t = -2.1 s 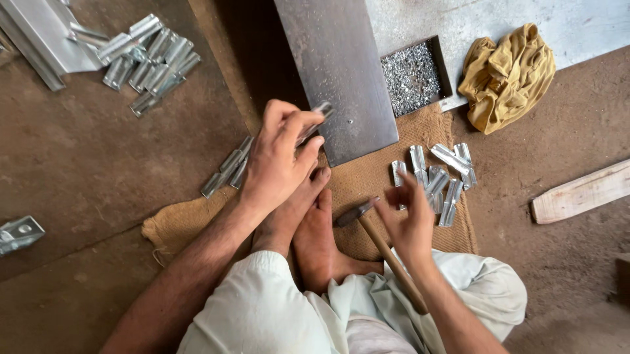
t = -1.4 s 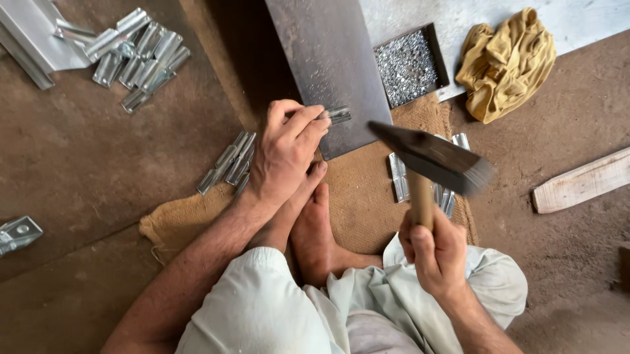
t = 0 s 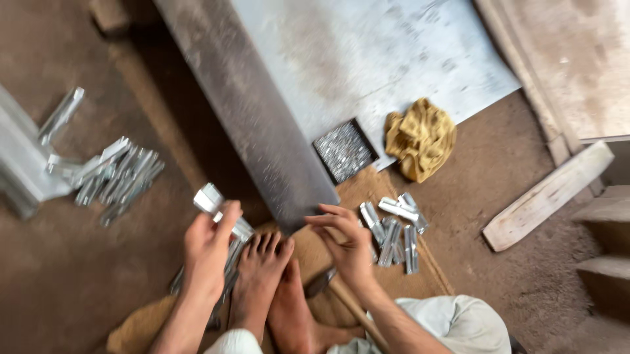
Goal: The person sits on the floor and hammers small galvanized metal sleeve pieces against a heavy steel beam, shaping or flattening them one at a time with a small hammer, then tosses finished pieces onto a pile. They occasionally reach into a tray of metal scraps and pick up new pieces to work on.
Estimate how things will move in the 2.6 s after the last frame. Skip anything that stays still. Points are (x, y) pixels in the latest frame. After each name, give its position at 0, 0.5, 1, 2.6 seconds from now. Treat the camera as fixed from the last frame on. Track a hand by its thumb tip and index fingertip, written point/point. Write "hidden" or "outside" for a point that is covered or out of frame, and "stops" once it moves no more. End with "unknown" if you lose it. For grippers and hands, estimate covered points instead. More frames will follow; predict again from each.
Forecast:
small hammer with wooden handle: (342, 295) (342, 295) (342, 295) (338, 223)
galvanized metal sleeve piece: (222, 212) (216, 200) (248, 193) (266, 197)
left hand: (234, 210)/(235, 209) (205, 189)/(215, 190) (240, 183)/(244, 189) (263, 188)/(259, 196)
right hand: (322, 238)/(319, 227) (287, 205)/(287, 198) (318, 242)/(329, 218) (346, 253)/(360, 255)

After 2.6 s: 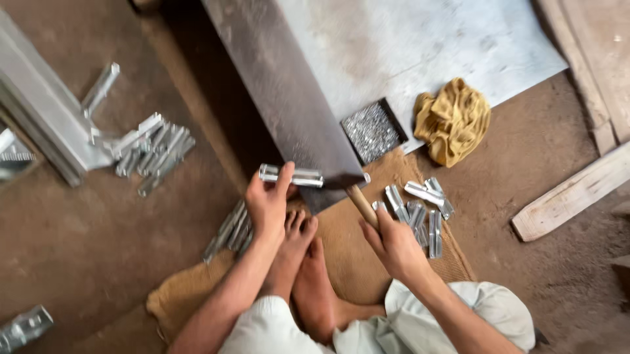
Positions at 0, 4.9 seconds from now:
left hand: (288, 166)/(285, 174) (284, 184)/(283, 176)
right hand: (369, 234)/(383, 237) (350, 228)/(354, 228)

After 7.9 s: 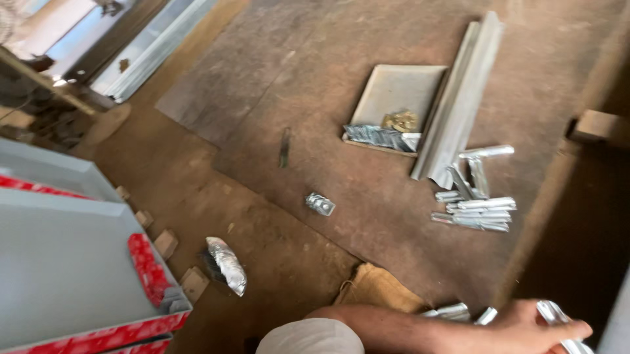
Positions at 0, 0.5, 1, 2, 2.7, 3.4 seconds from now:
galvanized metal sleeve piece: (563, 327) (555, 306) (566, 329) outside outside (516, 213)
left hand: (587, 331)/(570, 336) (565, 297)/(553, 308) (568, 309)/(562, 317) (594, 338)/(576, 335) (597, 342)/(574, 340) (510, 260)/(497, 266)

